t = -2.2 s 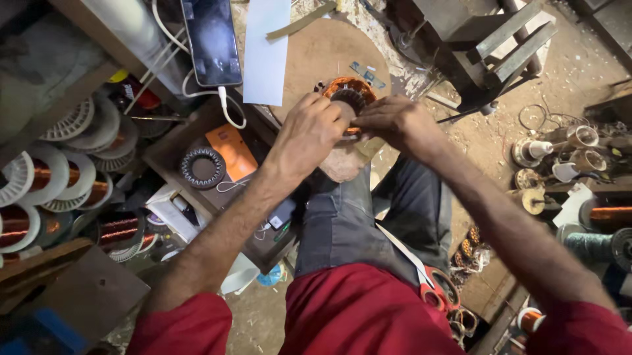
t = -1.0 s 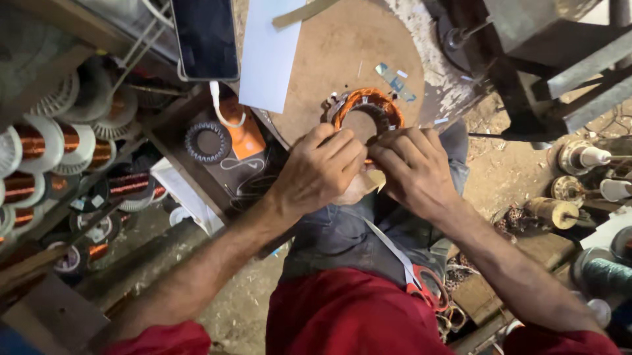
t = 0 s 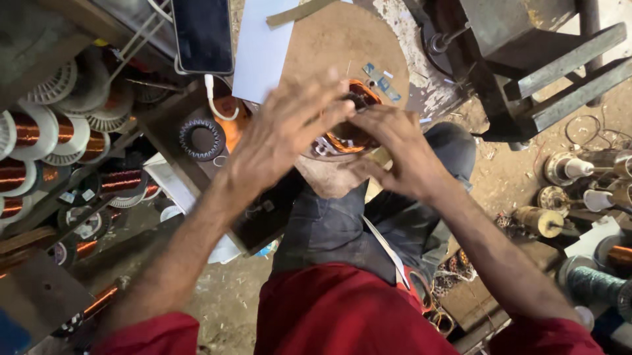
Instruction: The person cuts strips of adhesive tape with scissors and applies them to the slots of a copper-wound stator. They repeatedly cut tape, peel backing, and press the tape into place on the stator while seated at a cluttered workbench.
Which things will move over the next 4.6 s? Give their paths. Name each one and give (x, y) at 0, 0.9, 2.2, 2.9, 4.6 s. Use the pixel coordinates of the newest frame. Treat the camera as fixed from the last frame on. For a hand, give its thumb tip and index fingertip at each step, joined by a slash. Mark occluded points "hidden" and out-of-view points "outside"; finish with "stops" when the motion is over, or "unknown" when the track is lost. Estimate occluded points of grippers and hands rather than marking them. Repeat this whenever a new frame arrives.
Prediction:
copper-wound stator: (346, 120) (343, 118) (344, 115) (349, 114) (350, 133)
left hand: (319, 123)/(341, 108) (341, 148)/(334, 148) (341, 150)/(336, 145) (325, 141)/(328, 143) (292, 133)/(283, 132)
right hand: (359, 168)/(355, 126) (359, 164)/(348, 137) (360, 159)/(351, 140) (384, 152)/(359, 134) outside

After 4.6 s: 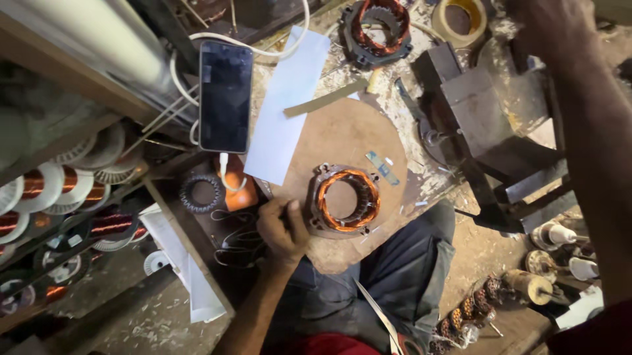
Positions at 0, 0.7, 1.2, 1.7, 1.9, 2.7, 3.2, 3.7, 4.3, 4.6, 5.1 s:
red-handled scissors: (391, 330) (391, 330) (391, 330) (391, 330) (391, 330) outside outside outside outside outside (400, 354)
rolled olive insulation sheet: (499, 30) (526, 29) (490, 130) (455, 228) (448, 239) (446, 251) (441, 262) (433, 261) (435, 265) (430, 266) (424, 261)
left hand: (293, 203)/(284, 201) (288, 199)/(281, 201) (284, 216)/(285, 214) (419, 348)/(413, 312) (434, 332)/(421, 292) (438, 317)/(446, 279) (432, 319)/(442, 274) (427, 321)/(436, 273) (427, 306)/(436, 271) (422, 316)/(433, 271) (419, 320)/(426, 269)
right hand: (528, 33)/(521, 12) (563, 36)/(593, 38) unknown

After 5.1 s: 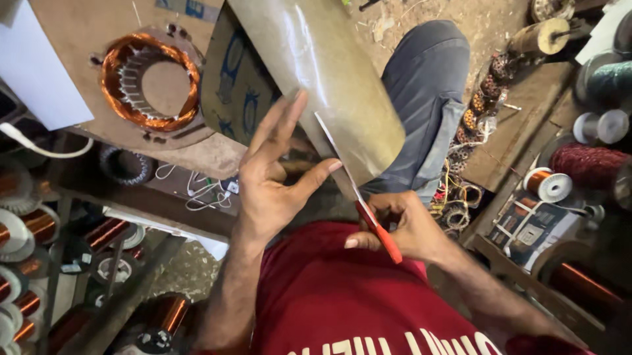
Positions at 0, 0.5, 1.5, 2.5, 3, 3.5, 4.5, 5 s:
red-handled scissors: (362, 202) (366, 210) (364, 211) (348, 192) (352, 190) (354, 204) (380, 242) (401, 231)
rolled olive insulation sheet: (316, 87) (323, 97) (322, 104) (322, 97) (330, 89) (336, 93) hidden hidden
long narrow olive strip: hidden hidden hidden hidden hidden (333, 160) (266, 29) outside
left hand: (336, 163)/(303, 97) (328, 152)/(294, 87) (331, 161)/(297, 98) (325, 146)/(275, 76) (342, 169)/(292, 84) (353, 137)/(337, 106) unknown
right hand: (353, 245)/(374, 235) (359, 257)/(376, 237) (353, 247)/(372, 229) (345, 234)/(373, 221) (344, 232)/(364, 212) (351, 232)/(375, 220) (395, 250)/(410, 230) (439, 237)/(430, 215)

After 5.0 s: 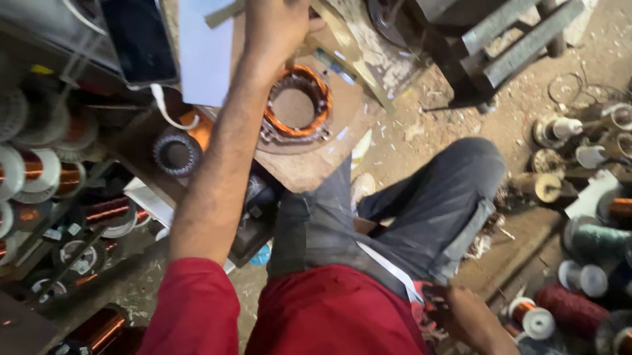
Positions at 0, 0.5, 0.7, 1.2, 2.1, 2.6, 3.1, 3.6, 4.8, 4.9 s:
red-handled scissors: (410, 288) (397, 267) (375, 240) (375, 240) (375, 240) (415, 256) (420, 177) (396, 164) (392, 172) (391, 174)
short olive printed strip: (225, 14) (225, 14) (225, 14) (225, 14) outside (285, 15) (396, 47) (382, 38) (375, 73) (374, 71)
long narrow olive strip: (354, 54) (333, 59) stops
left hand: outside (236, 14)/outside (223, 11)/outside (252, 48)/(247, 32) (232, 17)/outside (287, 75)/(283, 49) (385, 128)/(386, 79) (381, 121)/(379, 68) (379, 136)/(362, 68) (378, 136)/(360, 70)
right hand: (430, 314)/(424, 291) (411, 270)/(417, 258) (394, 257)/(404, 250) (370, 100)/(368, 80) (400, 213)/(400, 205) (426, 289)/(426, 262) (392, 245)/(387, 212) (364, 231)/(375, 204) (363, 228)/(381, 208) (363, 226)/(381, 211)

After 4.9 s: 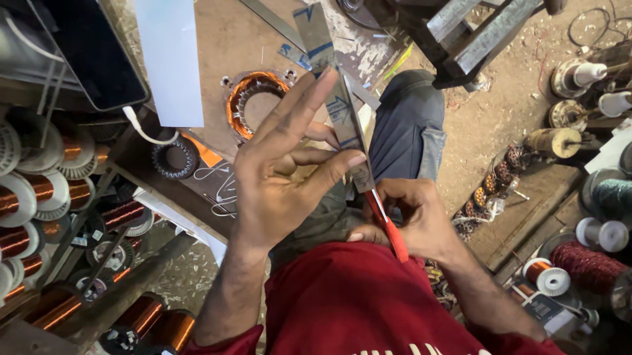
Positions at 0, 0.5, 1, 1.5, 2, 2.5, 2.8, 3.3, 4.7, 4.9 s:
copper-wound stator: (261, 107) (261, 107) (261, 107) (261, 107) (261, 107) (259, 114) (262, 112) (246, 116) (256, 110) (258, 107)
red-handled scissors: (375, 194) (378, 199) (377, 198) (354, 100) (344, 52) stops
short olive printed strip: (335, 97) (349, 130) (355, 137) (274, 204) (278, 164) (238, 160) (228, 152) (245, 151) (264, 77) (261, 74)
left hand: (355, 157)/(323, 89) (371, 193)/(323, 106) (373, 200)/(331, 108) (314, 234)/(270, 173) (254, 179)/(261, 151) (217, 129)/(229, 127) (224, 129)/(231, 125) (231, 159)/(236, 156) (284, 155)/(284, 129) (283, 155)/(285, 131)
right hand: (355, 241)/(374, 221) (362, 255)/(367, 211) (363, 243)/(377, 225) (358, 155)/(365, 130) (314, 168)/(308, 155) (280, 164)/(251, 149) (280, 167)/(246, 148) (288, 150)/(253, 144) (288, 109)/(292, 90) (291, 105)/(290, 87)

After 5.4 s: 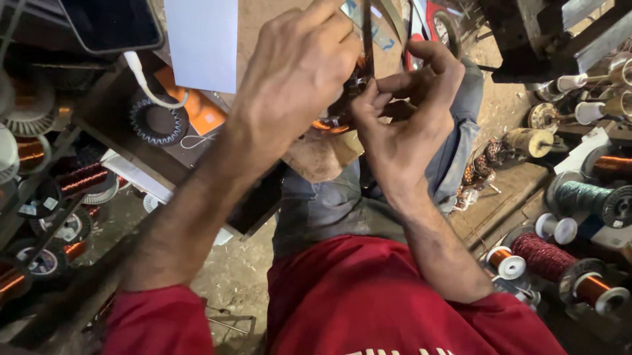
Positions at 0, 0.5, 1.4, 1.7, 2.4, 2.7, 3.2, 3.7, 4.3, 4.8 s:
copper-wound stator: (334, 91) (337, 91) (327, 91) (334, 98) (328, 80) (325, 81) (331, 78) (323, 80) (329, 85) (332, 85)
short olive printed strip: (367, 44) (363, 71) (369, 74) (371, 74) (378, 112) (374, 100) (370, 88) (363, 83) (361, 117) (369, 117)
left hand: (340, 60)/(344, 50) (327, 67)/(354, 47) (327, 52)/(352, 41) unknown
right hand: (372, 83)/(415, 51) (371, 82)/(374, 69) (373, 64)/outside (378, 128)/(402, 83) (388, 114)/(401, 100) (382, 105)/(394, 86) (375, 89)/(393, 72) (369, 89)/(378, 80) (370, 125)/(375, 110) (386, 120)/(381, 103)

